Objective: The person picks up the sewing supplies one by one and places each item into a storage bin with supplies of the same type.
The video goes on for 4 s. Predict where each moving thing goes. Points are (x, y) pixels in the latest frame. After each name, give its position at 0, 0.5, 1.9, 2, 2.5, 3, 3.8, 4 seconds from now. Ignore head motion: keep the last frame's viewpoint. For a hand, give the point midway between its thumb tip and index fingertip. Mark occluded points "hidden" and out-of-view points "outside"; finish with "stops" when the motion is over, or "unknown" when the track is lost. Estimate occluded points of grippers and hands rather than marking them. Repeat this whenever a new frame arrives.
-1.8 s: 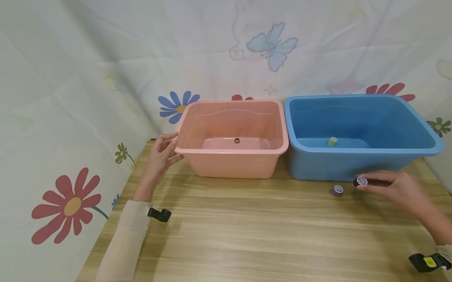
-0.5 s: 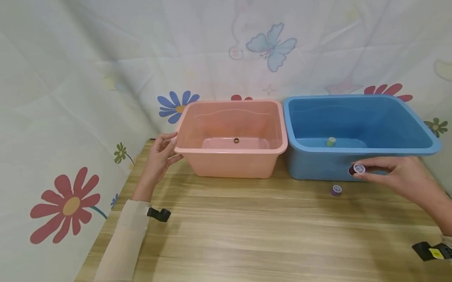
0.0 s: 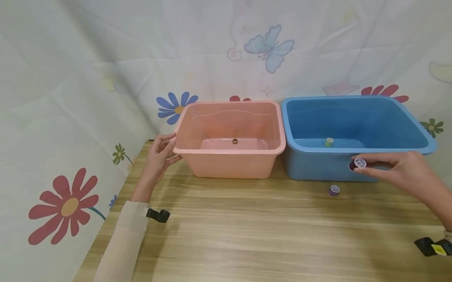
dark maroon thread spool: (358, 164) (358, 155) (349, 134) (348, 133) (341, 129) (330, 125) (314, 119) (312, 117)
right hand: (350, 163) (349, 157) (343, 138) (342, 137) (333, 133) (323, 127) (307, 122) (304, 119)

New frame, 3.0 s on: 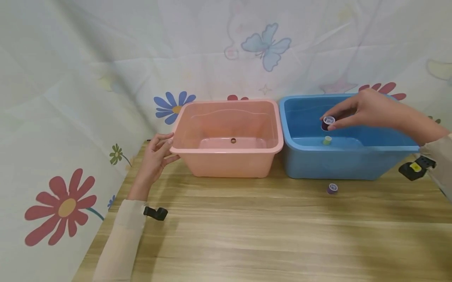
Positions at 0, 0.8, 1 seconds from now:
dark maroon thread spool: (328, 123) (312, 118) (309, 115)
right hand: (321, 125) (305, 121) (301, 118)

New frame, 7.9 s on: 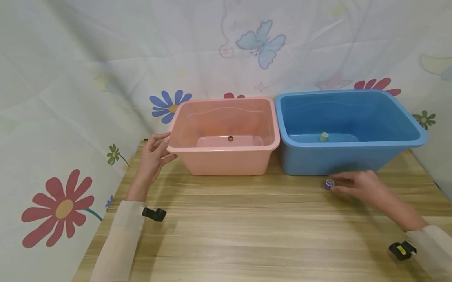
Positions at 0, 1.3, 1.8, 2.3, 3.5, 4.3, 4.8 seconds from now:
purple thread spool: (329, 184) (330, 183) (327, 180) (332, 177) (329, 174) (335, 170) (342, 161)
right hand: (325, 183) (321, 183) (319, 179) (324, 178) (322, 175) (328, 171) (334, 163)

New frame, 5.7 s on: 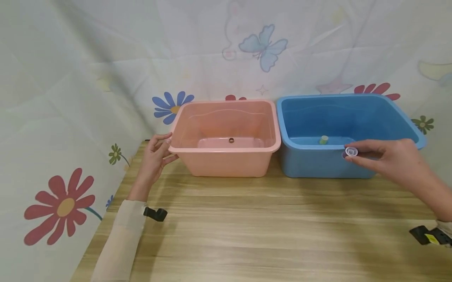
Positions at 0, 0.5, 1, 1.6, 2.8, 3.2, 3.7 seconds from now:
purple thread spool: (350, 153) (354, 144) (357, 136) (362, 124) (373, 108) (368, 111) (363, 107)
right hand: (341, 156) (344, 147) (349, 139) (353, 129) (365, 110) (361, 111) (354, 108)

